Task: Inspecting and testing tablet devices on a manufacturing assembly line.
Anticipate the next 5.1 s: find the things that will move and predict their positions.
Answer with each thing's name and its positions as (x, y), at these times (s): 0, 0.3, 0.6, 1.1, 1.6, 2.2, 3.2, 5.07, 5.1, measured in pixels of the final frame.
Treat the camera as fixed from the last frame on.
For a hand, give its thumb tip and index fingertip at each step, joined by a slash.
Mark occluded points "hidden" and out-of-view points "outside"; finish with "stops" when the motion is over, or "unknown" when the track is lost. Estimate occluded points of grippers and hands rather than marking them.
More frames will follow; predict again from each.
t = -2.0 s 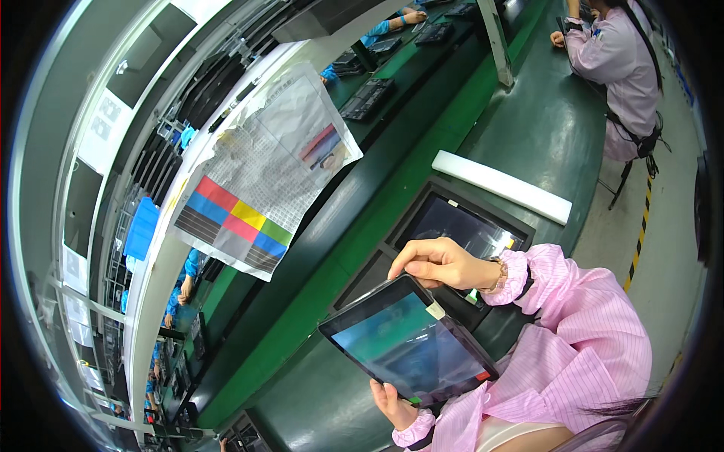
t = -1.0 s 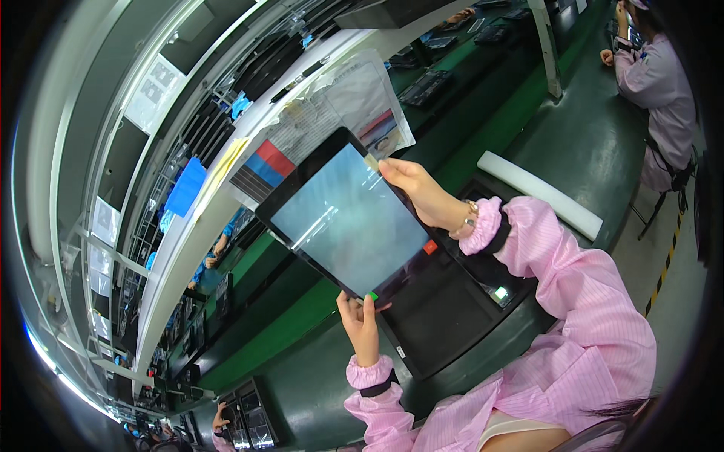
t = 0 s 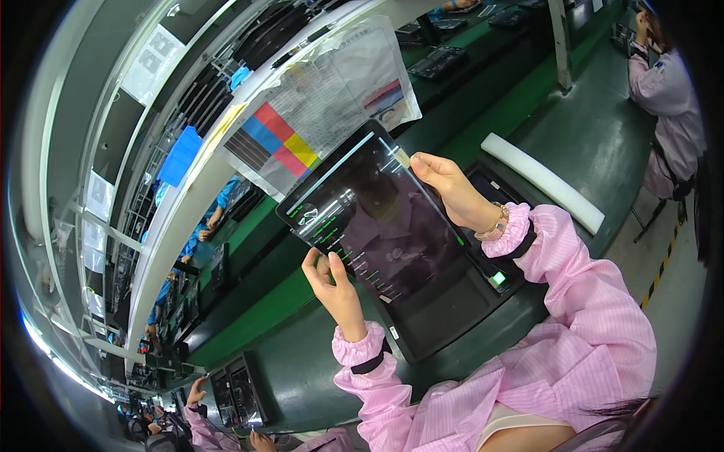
black tablet with yellow tab: (371, 215) (378, 218) (380, 218) (378, 231) (374, 239) (373, 242) (428, 287) hidden hidden
black tablet with yellow tab: (491, 198) (491, 198) (491, 198) (491, 198) (491, 198) (491, 198) (491, 198) (456, 291) (456, 292)
left hand: (331, 252)/(319, 247) (336, 266)/(314, 257) (391, 317)/(357, 297) (395, 330)/(356, 312) (391, 332)/(354, 316) (395, 335)/(354, 318) (391, 336)/(401, 325) (432, 332)/(411, 307) (432, 333)/(411, 309)
right hand: (414, 159)/(402, 174) (423, 162)/(411, 176) (441, 163)/(417, 174) (439, 174)/(416, 190) (433, 183)/(409, 197) (432, 185)/(409, 199) (481, 168)/(449, 156) (465, 209)/(451, 180) (463, 211)/(448, 180)

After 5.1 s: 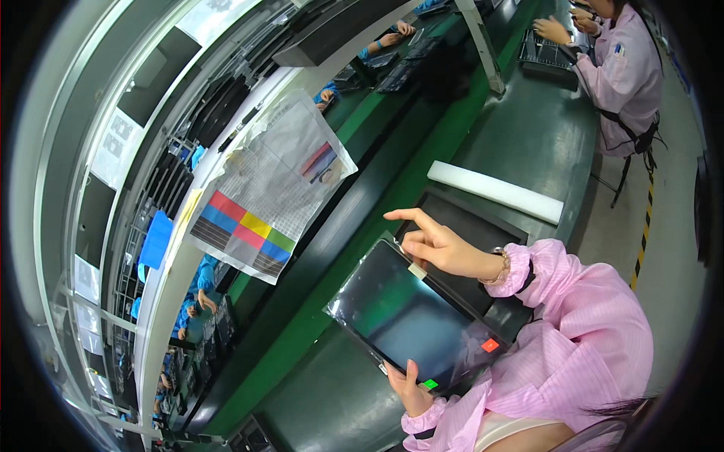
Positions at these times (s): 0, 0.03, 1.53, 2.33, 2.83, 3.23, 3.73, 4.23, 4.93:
black tablet with yellow tab: (414, 320) (414, 321) (303, 241) (318, 252) (364, 278) (357, 273) (337, 282) stops
left hand: (413, 359)/(390, 342) (413, 360)/(390, 343) (343, 309)/(329, 300) (337, 318)/(308, 306) (337, 315)/(308, 308) (389, 349)/(336, 336) (387, 362)/(341, 360) (384, 362)/(339, 359) (380, 364)/(335, 361)
right hand: (408, 246)/(390, 222) (407, 248)/(388, 223) (324, 182)/(312, 197) (343, 192)/(331, 207) (399, 222)/(393, 234) (395, 216)/(384, 227) (376, 230)/(364, 244) (371, 231)/(357, 246) (369, 232)/(354, 248)

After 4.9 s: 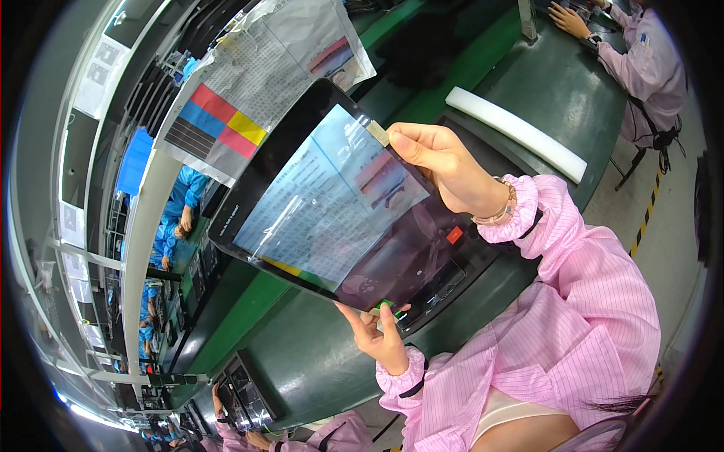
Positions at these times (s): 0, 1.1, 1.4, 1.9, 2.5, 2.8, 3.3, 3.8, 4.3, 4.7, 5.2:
black tablet with yellow tab: (436, 294) (436, 294) (436, 294) (436, 294) (271, 322) stops
black tablet with yellow tab: (343, 201) (449, 237) (472, 208) (461, 190) (317, 274) (303, 282) stops
black two-slot foam tray: (475, 258) (475, 258) (475, 258) (416, 233) (278, 313) (263, 301) stops
left hand: (381, 306)/(330, 299) (412, 285)/(415, 267) (436, 234)/(445, 222) (477, 234)/(455, 214) (455, 287)/(459, 264) (443, 264)/(451, 240) (388, 194)/(396, 182) (389, 199)/(398, 188) (389, 195)/(397, 185) (384, 187)/(390, 177) (388, 194)/(394, 185)
right hand: (397, 138)/(373, 157) (483, 129)/(457, 133) (530, 150)/(516, 140) (534, 175)/(526, 153) (367, 281)/(358, 250) (363, 252)/(356, 242) (393, 184)/(377, 198) (400, 183)/(384, 204) (410, 86)/(348, 107) (455, 95)/(186, 198) (533, 311)/(145, 396)

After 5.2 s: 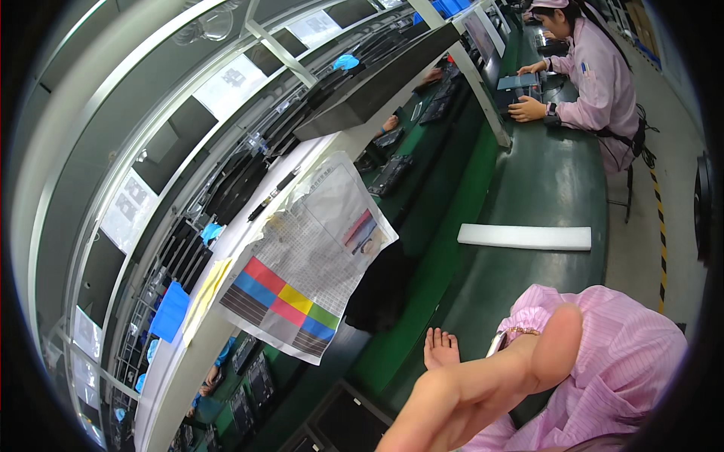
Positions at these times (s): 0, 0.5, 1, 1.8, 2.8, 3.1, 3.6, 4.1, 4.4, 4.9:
left hand: (425, 341)/(430, 331) (414, 349)/(417, 326) (406, 357)/(419, 330) (401, 359)/(416, 334) (416, 347)/(423, 326) stops
right hand: (563, 329)/outside (415, 293)/(383, 309) (421, 331)/(409, 342) (424, 328)/(410, 335) (423, 328)/(413, 335) (373, 388)/(360, 403) (412, 354)/(423, 362) (430, 336)/(432, 348) (429, 336)/(432, 348) (433, 328)/(425, 340)

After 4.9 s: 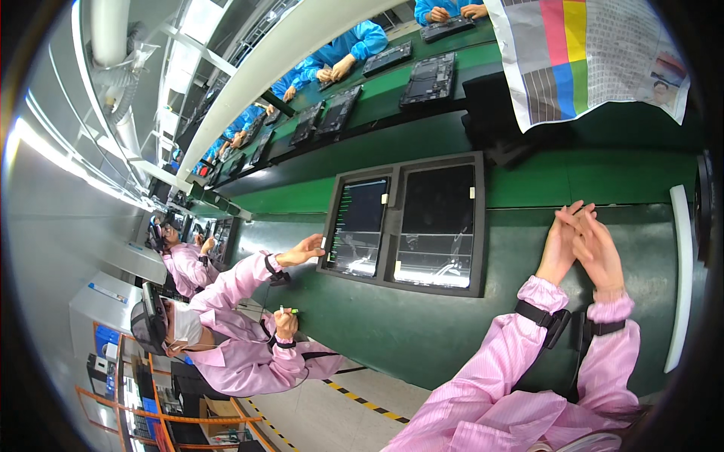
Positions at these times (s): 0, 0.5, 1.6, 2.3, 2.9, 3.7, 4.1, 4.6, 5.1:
right hand: (595, 219)/(580, 219) (587, 230)/(572, 236) (568, 226)/(549, 230) (567, 228)/(550, 232) (569, 228)/(552, 231) (586, 223)/(571, 226) stops

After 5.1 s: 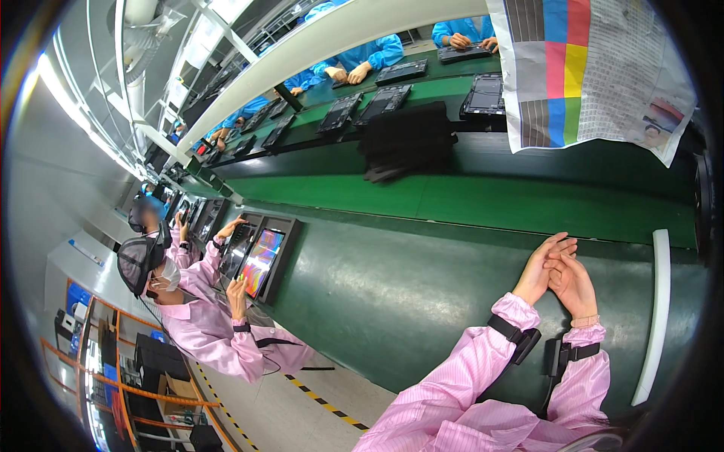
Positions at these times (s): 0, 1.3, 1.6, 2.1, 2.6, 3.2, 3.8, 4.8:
white foam strip: (659, 318) (658, 332) hidden hidden hidden hidden (676, 329) (657, 302)
flat dark foam tray: hidden hidden hidden hidden hidden hidden (570, 301) (548, 303)
black tablet with green menu: hidden hidden hidden hidden (696, 185) (649, 212) (514, 305) (505, 299)
black tablet with green menu: hidden hidden hidden hidden hidden hidden (609, 292) (584, 299)
left hand: (551, 240)/(565, 233) (542, 230)/(554, 224) (608, 229)/(611, 230) (671, 211)/(670, 214) (674, 196)/(669, 201) (587, 231)/(579, 237) (443, 363)/(445, 356) (461, 300)/(463, 274)
right hand: (567, 254)/(552, 255) (627, 391)/(650, 379) unknown

